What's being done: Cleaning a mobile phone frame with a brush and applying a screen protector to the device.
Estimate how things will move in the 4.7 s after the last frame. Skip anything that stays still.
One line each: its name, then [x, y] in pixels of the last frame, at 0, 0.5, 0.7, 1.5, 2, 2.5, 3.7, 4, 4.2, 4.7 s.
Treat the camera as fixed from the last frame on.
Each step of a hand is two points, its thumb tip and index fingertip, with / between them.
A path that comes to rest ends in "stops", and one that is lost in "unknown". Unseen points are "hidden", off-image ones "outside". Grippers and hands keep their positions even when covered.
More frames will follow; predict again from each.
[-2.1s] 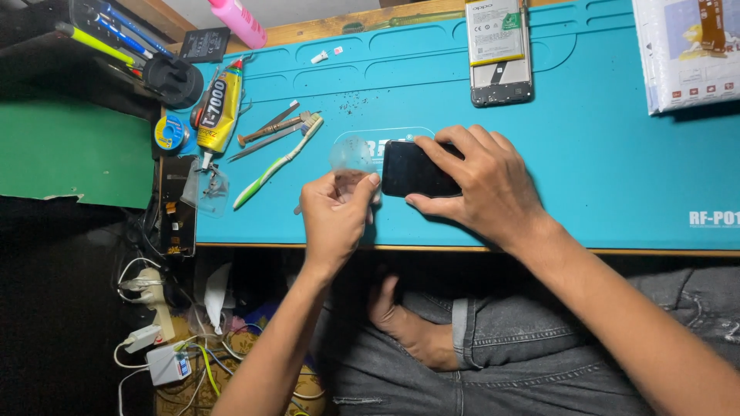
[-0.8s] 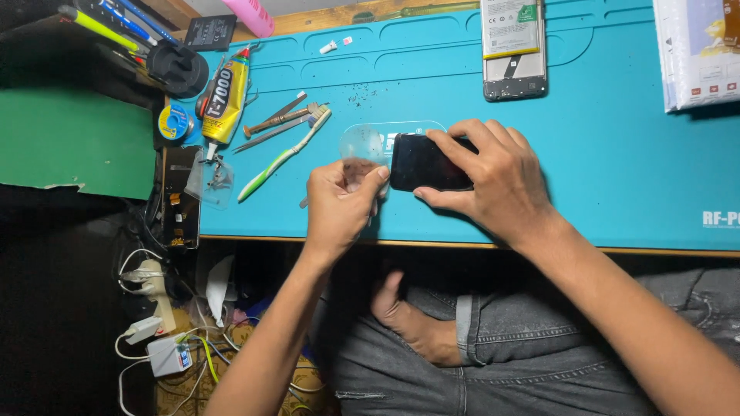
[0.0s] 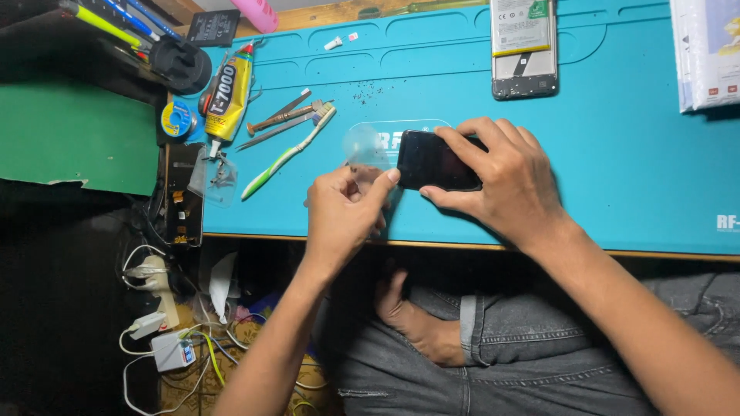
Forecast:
black smartphone: [445, 162] [443, 164] [443, 164] [442, 163] [443, 162] [438, 157] [477, 147] [483, 152] [484, 149] [483, 138]
clear plastic film piece: [370, 157] [366, 156] [370, 157] [373, 158] [367, 157] [371, 138] [407, 134] [417, 128] [418, 120] [397, 127]
left hand: [395, 171]/[390, 186] [380, 170]/[381, 181] [383, 173]/[381, 183] [384, 169]/[384, 180] [381, 175]/[383, 184] [367, 159]/[376, 170] [393, 150]/[399, 147] [402, 147]/[408, 147] [405, 149]/[411, 152] [411, 145]/[409, 142]
right hand: [423, 188]/[440, 134] [421, 196]/[441, 130] [420, 188]/[438, 131] [420, 186]/[435, 131] [421, 185]/[440, 128] [433, 185]/[417, 111] [462, 172]/[452, 130] [467, 170]/[454, 131] [470, 166]/[456, 135] [465, 158]/[483, 74]

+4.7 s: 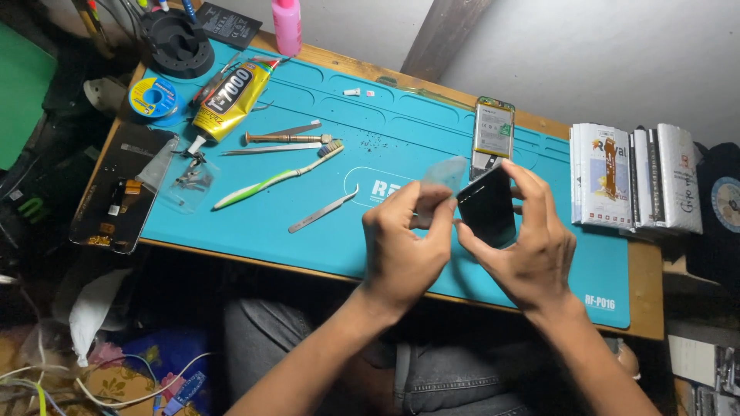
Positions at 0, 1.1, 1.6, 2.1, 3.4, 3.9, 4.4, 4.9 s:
black smartphone: [490, 210] [444, 215] [450, 219] [452, 220] [452, 220] [454, 220] [458, 224] [463, 214]
clear plastic film piece: [441, 185] [406, 141] [405, 140] [408, 144] [409, 147] [410, 152] [399, 147] [391, 149]
left hand: [449, 202]/[448, 199] [404, 165]/[407, 169] [395, 162]/[399, 171] [407, 167]/[403, 177] [416, 170]/[415, 180] [415, 176]/[411, 183] [415, 170]/[413, 181] [420, 176]/[418, 181]
right hand: [465, 221]/[507, 166] [414, 219]/[452, 186] [423, 270]/[441, 199] [425, 270]/[445, 199] [425, 271]/[445, 200] [426, 269]/[447, 199] [444, 264]/[448, 207] [445, 238]/[472, 193]

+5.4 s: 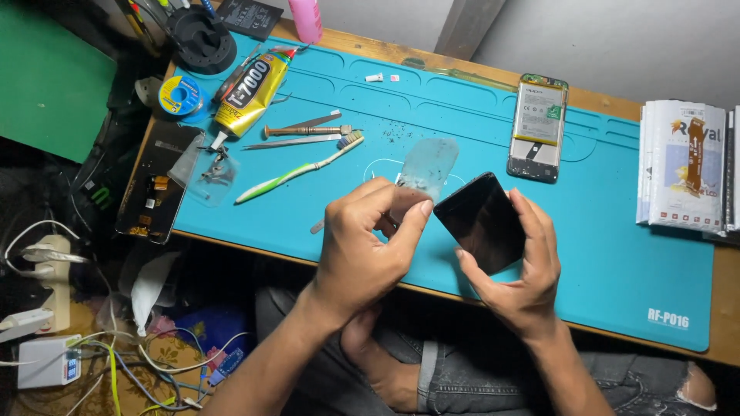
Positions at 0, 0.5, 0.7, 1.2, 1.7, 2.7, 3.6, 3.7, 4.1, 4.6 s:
black smartphone: [483, 224] [479, 225] [481, 224] [479, 214] [474, 206] [484, 218] stops
clear plastic film piece: [424, 173] [444, 185] [453, 182] [435, 144] [451, 117] [434, 135] [425, 144] [425, 145] stops
left hand: [424, 202]/[430, 200] [423, 205]/[430, 205] [429, 197]/[436, 201] [429, 176]/[434, 178] [441, 150]/[445, 154] [448, 163]/[443, 175] [449, 166]/[445, 181] [447, 167]/[443, 182] [447, 170]/[445, 186] [447, 173]/[446, 191]
right hand: [460, 248]/[519, 192] [459, 245]/[510, 192] [463, 242]/[511, 190] [462, 232]/[496, 181] [441, 223]/[469, 193] [442, 266]/[466, 194] stops

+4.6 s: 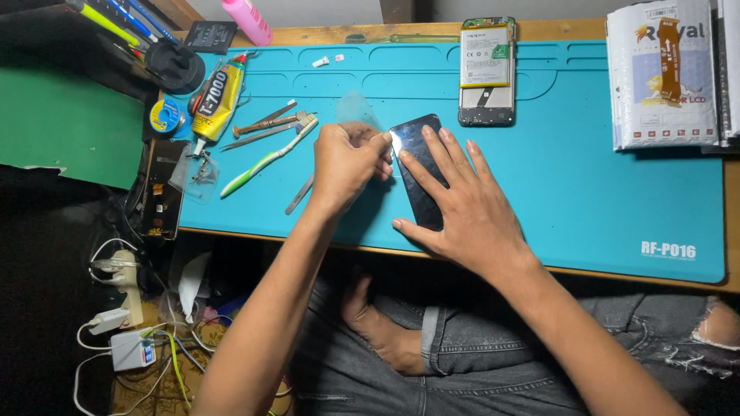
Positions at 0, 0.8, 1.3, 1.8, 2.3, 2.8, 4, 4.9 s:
clear plastic film piece: [358, 117] [358, 123] [357, 125] [360, 134] [359, 131] [361, 127] [367, 142] [300, 171]
left hand: [389, 135]/[390, 152] [391, 138]/[390, 155] [392, 140]/[391, 157] [394, 149]/[392, 172] [392, 143]/[396, 165] [394, 142]/[395, 160] [400, 157]/[400, 177] [331, 160]/[338, 173]
right hand: [395, 225]/[401, 153] [395, 224]/[401, 154] [395, 224]/[404, 150] [396, 225]/[406, 151] [395, 224]/[417, 139] [397, 220]/[419, 137] [399, 218]/[420, 139] [401, 207]/[428, 135]

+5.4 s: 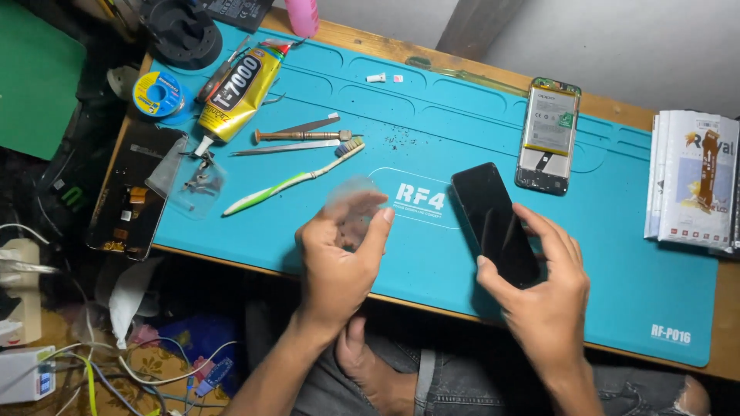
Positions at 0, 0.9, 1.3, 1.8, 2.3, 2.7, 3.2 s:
black smartphone: [495, 226] [505, 238] [500, 242] [491, 241] [486, 244] [486, 241] [481, 228]
clear plastic film piece: [354, 208] [391, 196] [379, 194] stops
left hand: [387, 210]/[382, 197] [407, 219]/[399, 212] [437, 246]/[437, 232] [446, 264]/[462, 237] [442, 270]/[462, 242] [445, 270]/[460, 240] [446, 254]/[458, 230]
right hand: [488, 260]/[516, 206] [495, 276]/[548, 209] [503, 272]/[524, 208] [466, 269]/[496, 201] [463, 269]/[495, 204] [461, 265]/[497, 200] [466, 251]/[501, 190]

